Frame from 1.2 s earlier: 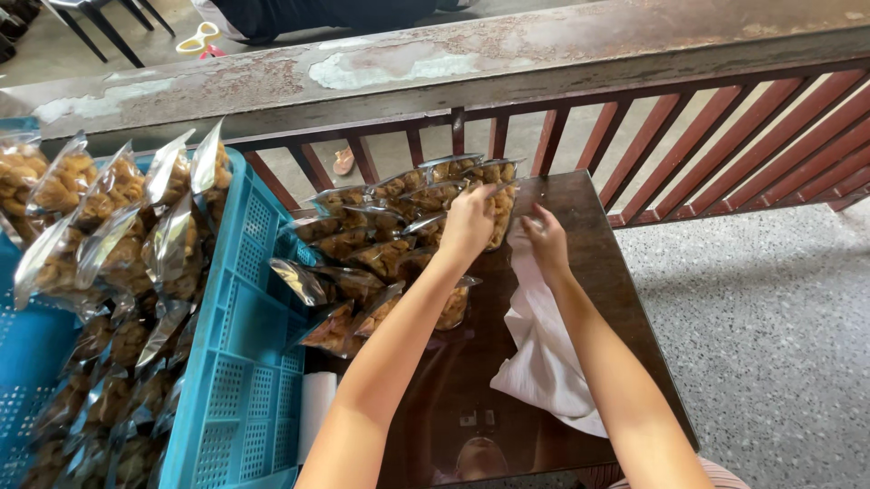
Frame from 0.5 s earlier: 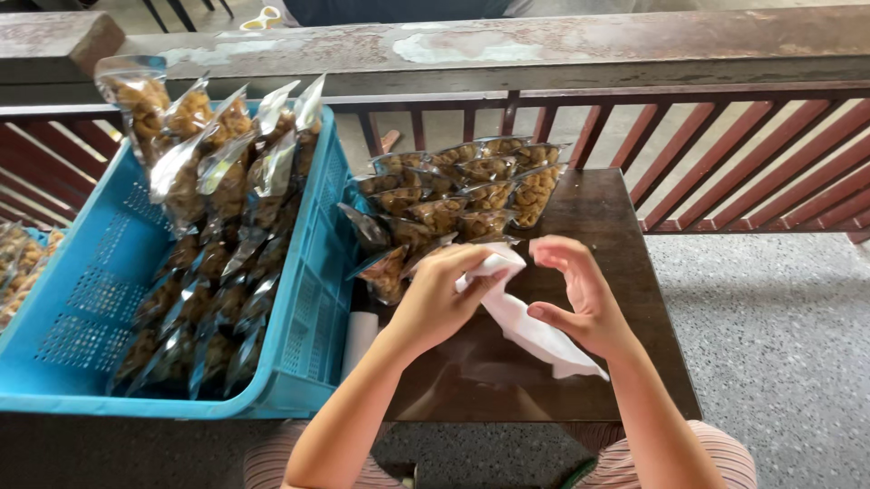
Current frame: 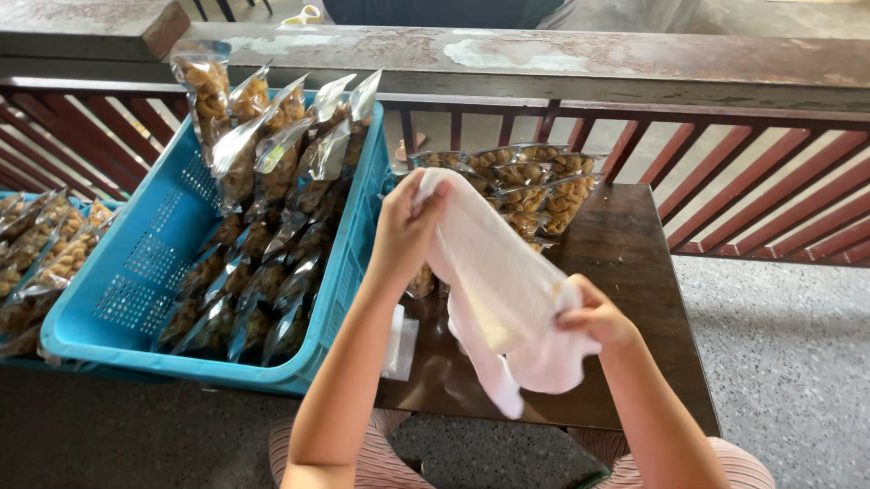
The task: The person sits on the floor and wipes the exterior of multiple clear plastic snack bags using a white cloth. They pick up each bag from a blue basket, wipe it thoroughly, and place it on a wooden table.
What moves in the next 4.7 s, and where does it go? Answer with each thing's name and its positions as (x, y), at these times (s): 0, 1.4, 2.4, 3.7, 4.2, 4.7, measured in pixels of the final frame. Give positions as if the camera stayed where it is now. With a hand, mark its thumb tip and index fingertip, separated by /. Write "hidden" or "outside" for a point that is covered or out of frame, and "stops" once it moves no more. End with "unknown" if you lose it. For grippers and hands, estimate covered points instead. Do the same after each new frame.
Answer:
white cloth: (500, 292) (581, 331) (598, 351) (555, 335) (583, 333) (557, 337)
clear plastic snack bag: (321, 166) (490, 339) (493, 394) (490, 396) (500, 373) (491, 388)
left hand: (457, 192)/(455, 194) (461, 233)/(461, 245) (488, 310)/(489, 308) (520, 320)/(530, 317) (512, 303)/(516, 302) (525, 317)/(537, 308)
right hand: (546, 318)/(529, 307) (535, 315)/(537, 284) (542, 341)/(548, 334) (527, 348)/(535, 328) (573, 353)/(570, 321) (551, 351)/(535, 328)

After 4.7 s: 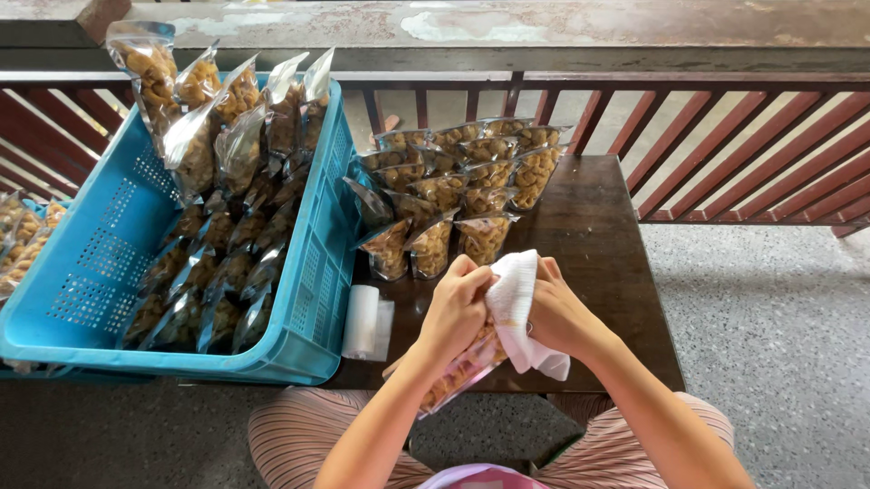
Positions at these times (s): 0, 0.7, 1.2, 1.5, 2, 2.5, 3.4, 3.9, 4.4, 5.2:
white cloth: (519, 310) (508, 349) (497, 328) (526, 267) (533, 294) (519, 285) (510, 322) (522, 340) (507, 286) (576, 336)
clear plastic snack bag: (459, 364) (479, 321) (485, 249) (483, 278) (488, 303) (479, 270) (465, 245) (470, 258) (468, 264) (562, 260)
left hand: (486, 292)/(497, 282) (438, 244)/(444, 244) (455, 289)/(477, 244) (481, 314)/(480, 259) (493, 331)/(491, 269) (461, 291)/(477, 247) (455, 282)/(449, 245) (414, 256)/(411, 234) (443, 300)/(458, 254) (569, 244)/(577, 216)
right hand: (514, 324)/(498, 302) (500, 344)/(503, 319) (473, 341)/(479, 289) (490, 266)/(504, 221) (506, 274)/(502, 223) (493, 267)/(501, 239) (480, 328)/(493, 284) (481, 356)/(491, 308) (456, 299)/(468, 268) (558, 283)/(573, 260)

